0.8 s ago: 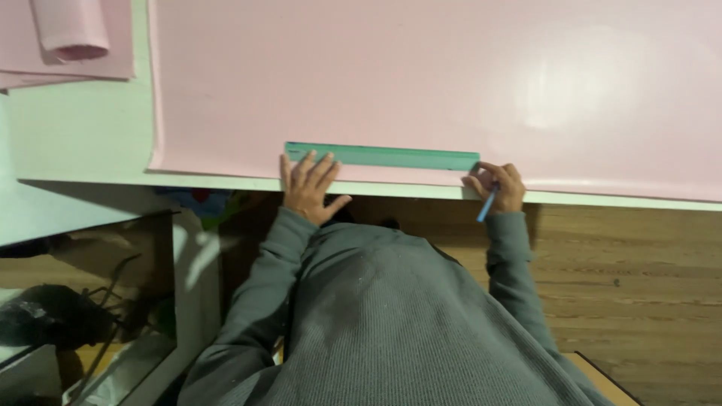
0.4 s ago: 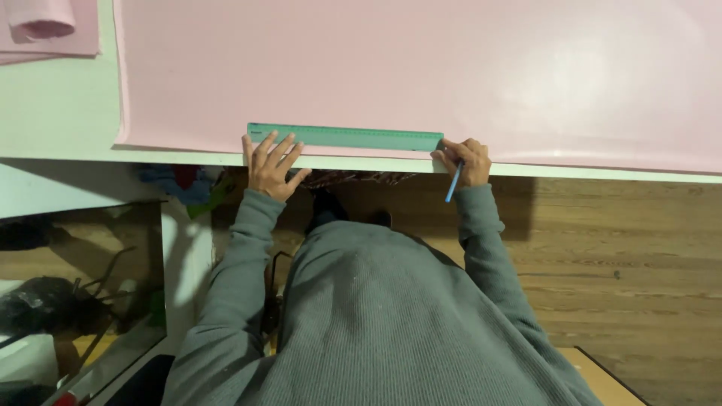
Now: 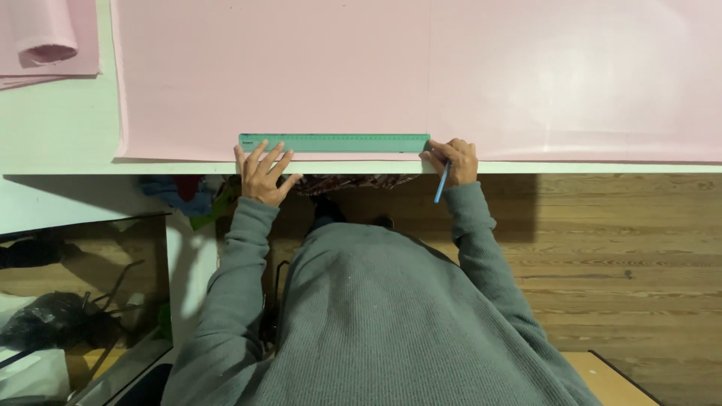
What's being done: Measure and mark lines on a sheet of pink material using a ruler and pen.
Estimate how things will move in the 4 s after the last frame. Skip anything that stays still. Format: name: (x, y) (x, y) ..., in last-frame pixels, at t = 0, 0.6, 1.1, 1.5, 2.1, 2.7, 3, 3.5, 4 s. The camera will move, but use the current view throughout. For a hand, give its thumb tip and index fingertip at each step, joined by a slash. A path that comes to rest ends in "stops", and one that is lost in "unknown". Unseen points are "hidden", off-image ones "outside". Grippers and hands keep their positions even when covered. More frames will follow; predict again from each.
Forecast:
green plastic ruler: (335, 143) (337, 142) (364, 160) (400, 187) (400, 185) (404, 185) (402, 186) (390, 182) (388, 182)
blue ballpoint pen: (442, 180) (443, 181) (419, 152) (328, 163) (335, 162) (346, 152) (353, 142) (364, 133) (358, 136)
left hand: (300, 177)/(291, 155) (302, 174)/(293, 151) (326, 215)/(316, 166) (337, 245)/(329, 223) (333, 230)/(329, 224) (347, 234)/(328, 222) (341, 224)/(347, 198) (333, 219)/(345, 194) (348, 228)/(345, 190)
right hand: (423, 156)/(432, 144) (425, 154)/(435, 144) (387, 137)/(392, 139) (302, 171)/(312, 166) (309, 168)/(319, 164) (317, 154)/(330, 152) (324, 141)/(336, 142) (339, 124)/(349, 131) (332, 127)/(343, 133)

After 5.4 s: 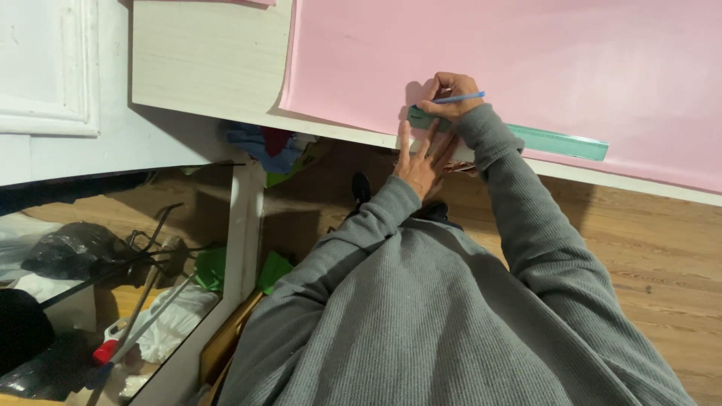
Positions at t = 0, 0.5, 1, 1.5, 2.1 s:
green plastic ruler: (511, 134) (510, 132) (508, 131) (401, 134) (413, 72)
blue ballpoint pen: (453, 99) (452, 96) (451, 95) (518, 102) (538, 201)
left hand: (447, 181)/(459, 140) (445, 181)/(460, 138) (442, 179)/(456, 136) (381, 155)/(368, 96) (402, 122)/(411, 36)
right hand: (421, 104)/(433, 100) (421, 103)/(432, 98) (419, 102)/(430, 98) (482, 94)/(492, 96) (516, 185)/(525, 190)

